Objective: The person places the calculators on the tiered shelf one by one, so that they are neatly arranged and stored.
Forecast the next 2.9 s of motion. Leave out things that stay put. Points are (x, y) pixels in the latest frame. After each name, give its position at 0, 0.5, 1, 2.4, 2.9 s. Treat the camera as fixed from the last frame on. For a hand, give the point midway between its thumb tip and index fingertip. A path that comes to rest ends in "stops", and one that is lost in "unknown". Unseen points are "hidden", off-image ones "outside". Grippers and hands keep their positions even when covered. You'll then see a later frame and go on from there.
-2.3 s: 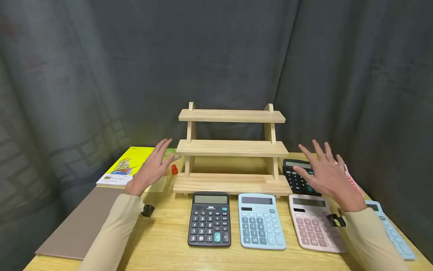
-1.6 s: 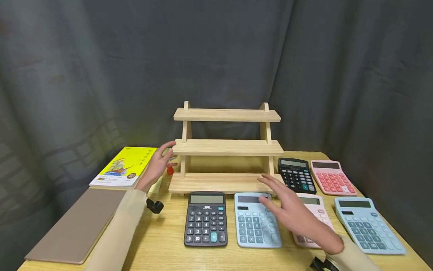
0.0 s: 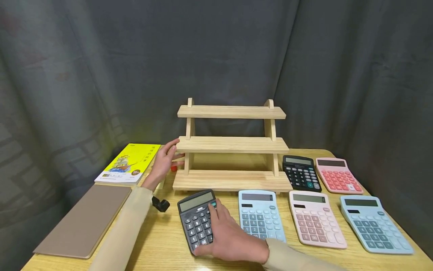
black calculator: (201, 221) (200, 221) (200, 220) (228, 155) (221, 123)
right hand: (202, 227) (201, 233) (203, 232) (234, 162) (222, 129)

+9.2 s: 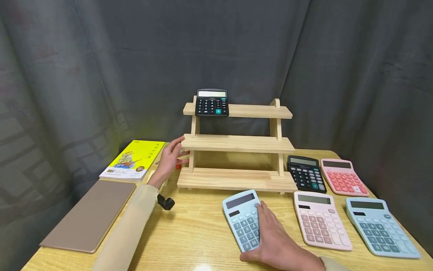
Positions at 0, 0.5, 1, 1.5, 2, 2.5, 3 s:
light blue calculator: (248, 220) (247, 220) (255, 198) (263, 164) (269, 128) (263, 109) (261, 107)
right hand: (251, 231) (253, 231) (262, 208) (269, 172) (270, 135) (263, 116) (260, 114)

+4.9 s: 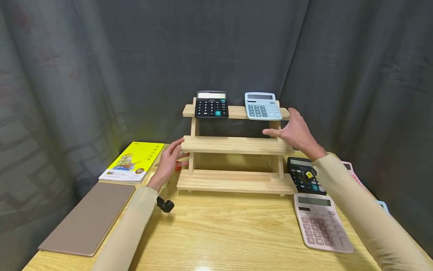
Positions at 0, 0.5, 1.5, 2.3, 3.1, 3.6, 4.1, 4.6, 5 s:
pale pink calculator: (322, 221) (322, 221) (322, 221) (321, 221) (318, 221) (317, 219) (319, 215) (305, 201) (284, 186)
right hand: (281, 119) (292, 148) (326, 198) (329, 224) (323, 225) (323, 225) (326, 221) (312, 208) (290, 193)

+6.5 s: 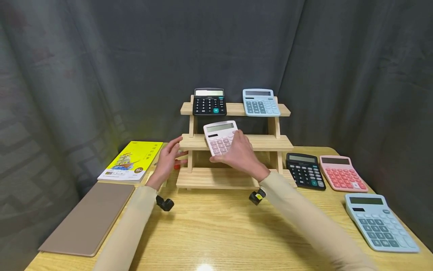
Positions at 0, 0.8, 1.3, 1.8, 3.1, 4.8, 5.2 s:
pale pink calculator: (223, 139) (210, 135) stops
right hand: (224, 147) (210, 138) (208, 138) (213, 136) (311, 191) unknown

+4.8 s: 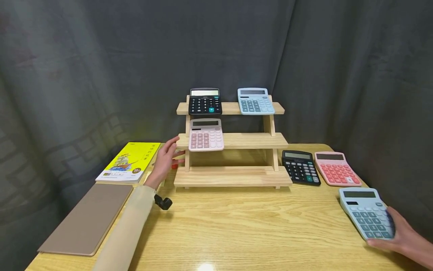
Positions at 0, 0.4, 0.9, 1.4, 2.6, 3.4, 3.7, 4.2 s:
light blue calculator: hidden (369, 214) (361, 208) (358, 206) (289, 159) (260, 138) (257, 136) (256, 135)

